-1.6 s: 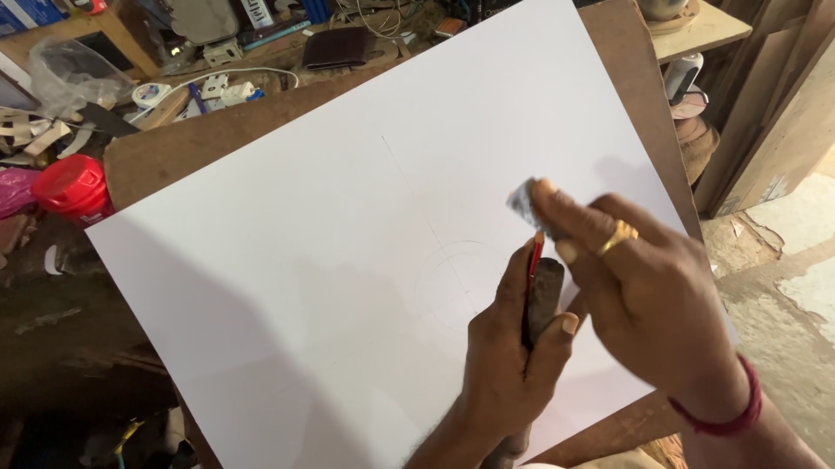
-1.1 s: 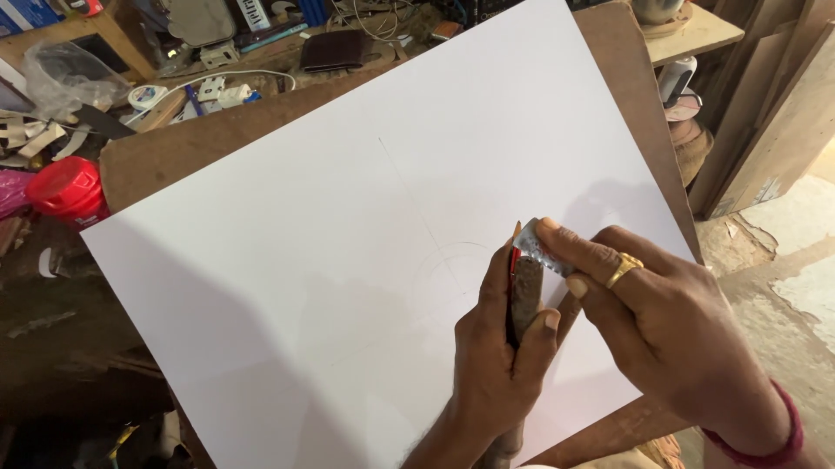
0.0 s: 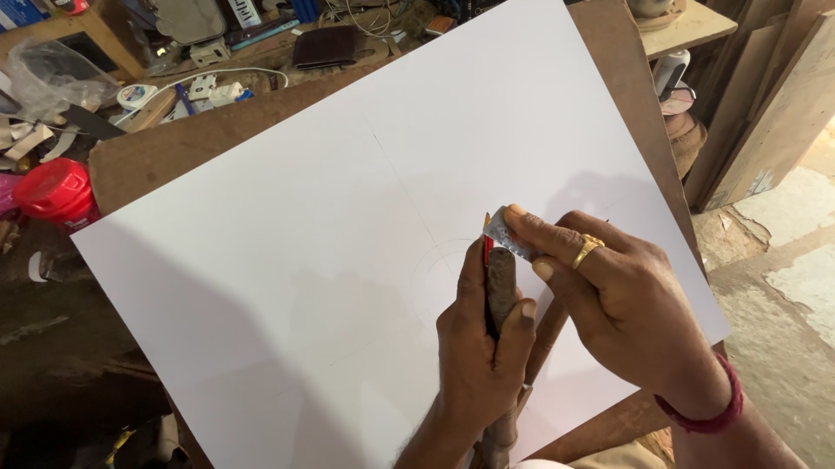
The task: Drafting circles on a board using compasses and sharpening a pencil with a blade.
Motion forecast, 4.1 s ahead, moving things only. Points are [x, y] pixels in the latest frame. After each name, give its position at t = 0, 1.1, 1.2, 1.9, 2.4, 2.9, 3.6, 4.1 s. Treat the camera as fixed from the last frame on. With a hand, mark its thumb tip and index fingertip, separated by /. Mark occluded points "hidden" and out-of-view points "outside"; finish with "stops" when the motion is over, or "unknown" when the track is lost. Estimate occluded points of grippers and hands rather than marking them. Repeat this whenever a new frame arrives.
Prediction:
wooden compass with red pencil attached: [502, 352] [484, 361] [487, 355] [480, 357] [481, 357] [495, 362] [480, 362] [492, 361]
flat metal blade: [510, 234] [590, 164] [587, 187] [492, 230] [480, 241] [489, 194] [485, 235] [488, 238]
left hand: [521, 306]/[479, 237] [497, 303]/[458, 238] [496, 299]/[458, 237] [494, 300]/[448, 237] [495, 303]/[453, 236] [513, 311]/[478, 242] [498, 311]/[450, 245] [507, 304]/[463, 243]
right hand: [541, 260]/[516, 212] [585, 208]/[580, 165] [593, 224]/[597, 171] [509, 257]/[496, 212] [502, 260]/[482, 227] [500, 226]/[488, 181] [503, 262]/[486, 216] [517, 265]/[494, 219]

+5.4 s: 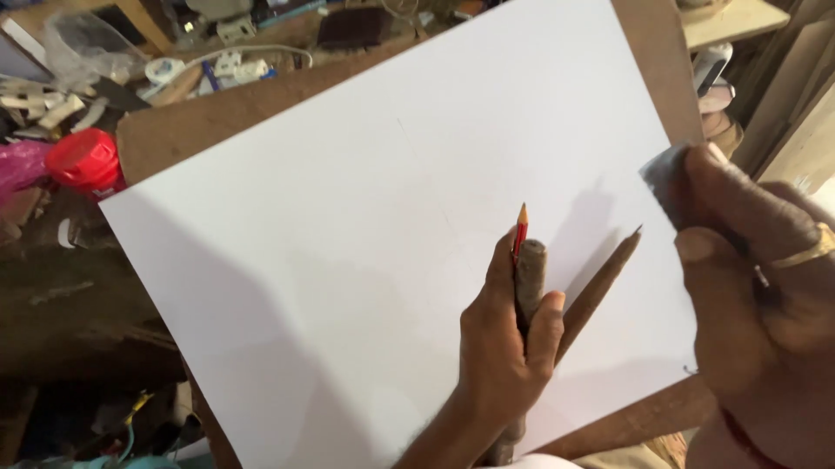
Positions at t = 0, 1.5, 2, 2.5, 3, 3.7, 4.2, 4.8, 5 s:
wooden compass with red pencil attached: [524, 354] [399, 369] [392, 375] [401, 381] [402, 372] [411, 372] [419, 378] stops
flat metal blade: [673, 185] hidden [401, 224] [406, 237] [396, 231] [421, 225] [423, 243] [413, 242] [405, 239]
left hand: [552, 296]/[515, 228] [346, 296]/[392, 246] [345, 303]/[400, 261] [375, 307]/[424, 268] [381, 295]/[417, 263] [399, 290]/[431, 264] [413, 298]/[440, 271] stops
right hand: [663, 228]/[653, 181] [568, 236]/[564, 198] [418, 257]/[399, 205] [429, 267]/[405, 217] [414, 259]/[393, 208] [445, 248]/[428, 195] [444, 271]/[421, 216] [430, 266]/[409, 213] [425, 257]/[402, 204]

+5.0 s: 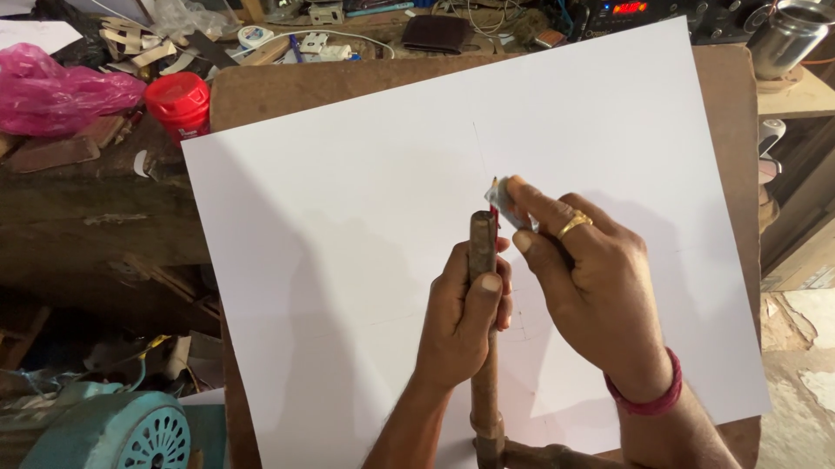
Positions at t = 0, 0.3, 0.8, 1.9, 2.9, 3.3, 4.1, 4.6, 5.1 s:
wooden compass with red pencil attached: [485, 345] [487, 347] [473, 334] [482, 338] [488, 343] [489, 345] [485, 340] [477, 339] [478, 338]
flat metal blade: [509, 206] [559, 169] [495, 202] [503, 185] [523, 219] [515, 215] [527, 196] [509, 210] [507, 209]
left hand: [494, 269]/[512, 250] [497, 274]/[516, 254] [463, 255]/[495, 237] [481, 261]/[512, 240] [493, 270]/[521, 251] [495, 271]/[520, 255] [490, 262]/[514, 243] [464, 261]/[507, 242] [469, 261]/[511, 239]
right hand: [522, 226]/[515, 173] [558, 206]/[563, 153] [506, 227]/[496, 185] [508, 212]/[504, 164] [536, 249]/[529, 196] [524, 242]/[520, 191] [535, 226]/[530, 176] [516, 239]/[509, 190] [518, 237]/[509, 192]

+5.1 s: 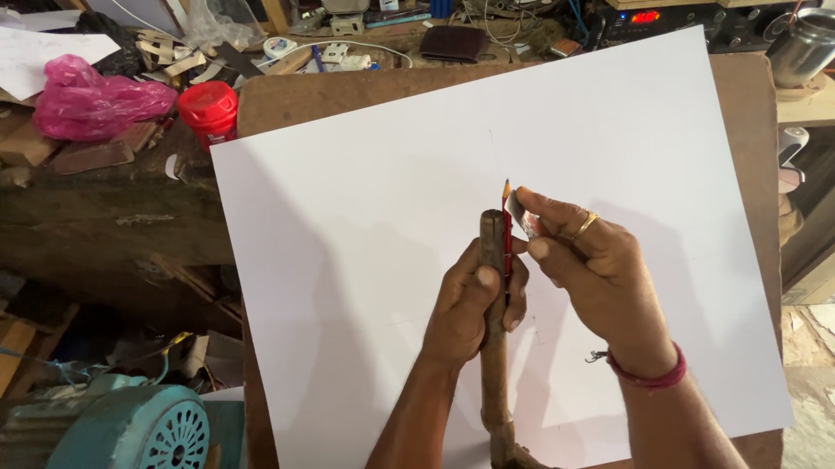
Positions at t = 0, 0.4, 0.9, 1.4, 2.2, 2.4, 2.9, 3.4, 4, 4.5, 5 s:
wooden compass with red pencil attached: [493, 341] [497, 341] [502, 346] [506, 348] [507, 349] [506, 349] [503, 351] [496, 329] [466, 324] [493, 339] [500, 341]
flat metal blade: [524, 216] [596, 186] [538, 227] [541, 214] [555, 220] [541, 227] [539, 225] [604, 185] [518, 229] [533, 234] [541, 233]
left hand: [486, 266]/[528, 246] [496, 261]/[530, 245] [512, 269]/[533, 257] [520, 270]/[538, 260] [518, 275]/[537, 264] [516, 277]/[537, 263] [510, 277]/[534, 262] [507, 247]/[524, 237] [444, 233]/[474, 239] [515, 270]/[525, 271] [527, 272]/[531, 275]
right hand: [534, 243]/[526, 200] [585, 222]/[591, 172] [548, 255]/[543, 205] [548, 242]/[544, 195] [562, 249]/[565, 199] [551, 256]/[548, 205] [547, 251]/[538, 204] [605, 215]/[609, 166] [525, 254]/[522, 213] [538, 261]/[541, 212] [546, 262]/[546, 210]

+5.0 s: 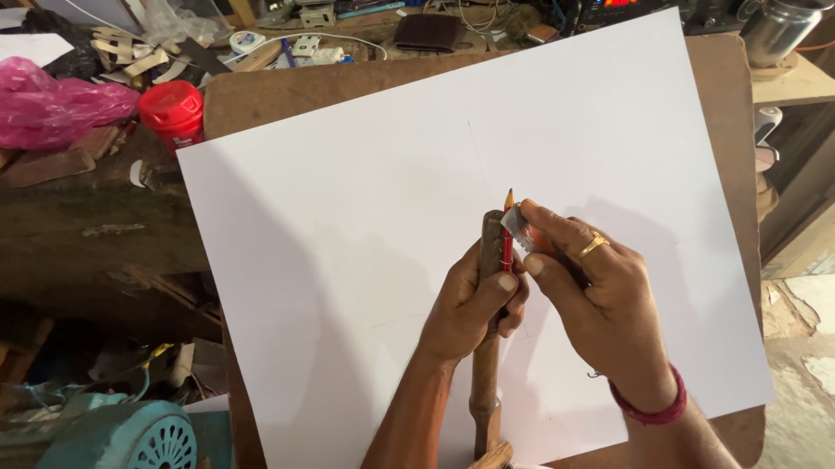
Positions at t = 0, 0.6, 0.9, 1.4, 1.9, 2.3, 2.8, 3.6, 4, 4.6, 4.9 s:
flat metal blade: [523, 229] [510, 227] [574, 168] [529, 232] [535, 236] [525, 223] [549, 218] [520, 241] [520, 227] [532, 240] [525, 257]
left hand: [511, 269]/[516, 271] [505, 271]/[512, 270] [525, 283]/[524, 282] [520, 277]/[522, 279] [525, 276]/[528, 277] [521, 268]/[522, 277] [504, 276]/[510, 281] [508, 285]/[518, 286] [514, 292]/[521, 291] [495, 298]/[514, 294] [497, 303]/[515, 302]
right hand: [530, 259]/[527, 205] [521, 253]/[516, 202] [574, 209]/[582, 159] [540, 259]/[538, 209] [545, 263]/[542, 210] [539, 249]/[534, 202] [558, 243]/[558, 196] [528, 270]/[525, 221] [529, 250]/[527, 199] [540, 269]/[540, 220] [534, 283]/[526, 233]

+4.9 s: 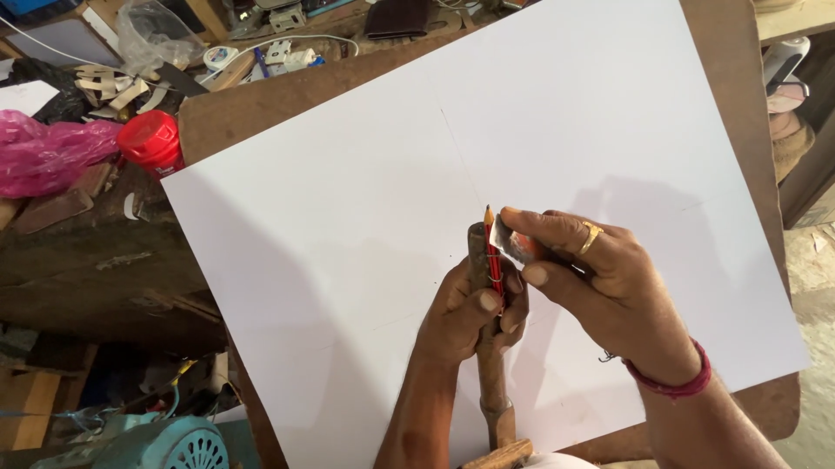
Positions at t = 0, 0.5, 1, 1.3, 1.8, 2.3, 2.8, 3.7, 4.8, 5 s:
wooden compass with red pencil attached: [491, 347] [491, 347] [489, 348] [488, 348] [491, 350] [491, 354] [497, 358] [496, 350] [504, 360] [503, 360]
flat metal blade: [513, 241] [511, 242] [500, 240] [542, 196] [511, 254] [513, 262] [522, 258] [526, 244] [530, 260] [528, 260]
left hand: [488, 292]/[511, 286] [496, 295]/[514, 287] [490, 297]/[512, 292] [493, 298]/[515, 291] [479, 301]/[506, 301] [478, 310]/[510, 310] [496, 314]/[522, 324] [480, 310]/[526, 296] [483, 331]/[531, 340] [482, 332]/[531, 340]
right hand: [526, 268]/[511, 216] [521, 271]/[505, 218] [514, 262]/[503, 209] [546, 233]/[546, 174] [530, 282]/[510, 229] [535, 282]/[512, 236] [534, 289]/[510, 234] [539, 276]/[515, 220] [548, 292]/[515, 240] [547, 290]/[513, 239]

